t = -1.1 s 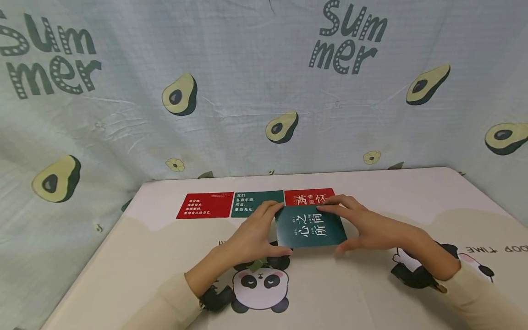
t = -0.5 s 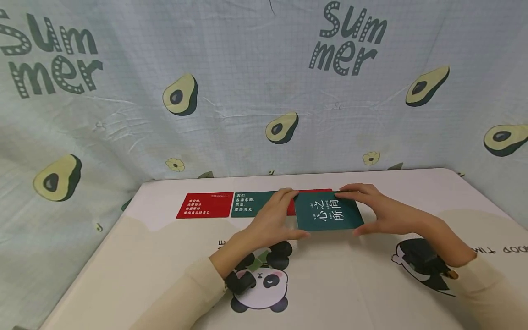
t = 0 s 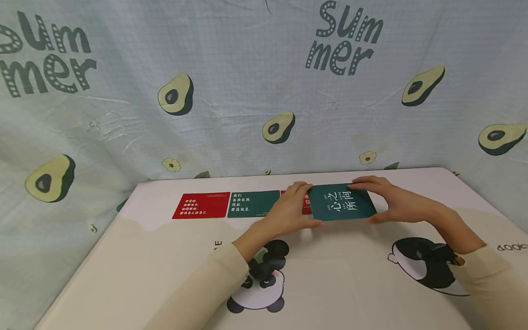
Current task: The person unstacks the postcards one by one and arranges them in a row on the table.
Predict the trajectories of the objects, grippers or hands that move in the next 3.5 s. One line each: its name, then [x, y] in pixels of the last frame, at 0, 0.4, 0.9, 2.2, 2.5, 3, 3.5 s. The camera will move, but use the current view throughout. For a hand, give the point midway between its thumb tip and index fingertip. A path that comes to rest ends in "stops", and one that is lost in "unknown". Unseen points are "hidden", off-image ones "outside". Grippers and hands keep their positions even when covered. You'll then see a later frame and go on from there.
teal postcard with large white characters: [342, 202] [351, 197] [361, 196] stops
left hand: [315, 204] [325, 200] [337, 199] stops
right hand: [352, 206] [361, 201] [371, 200] stops

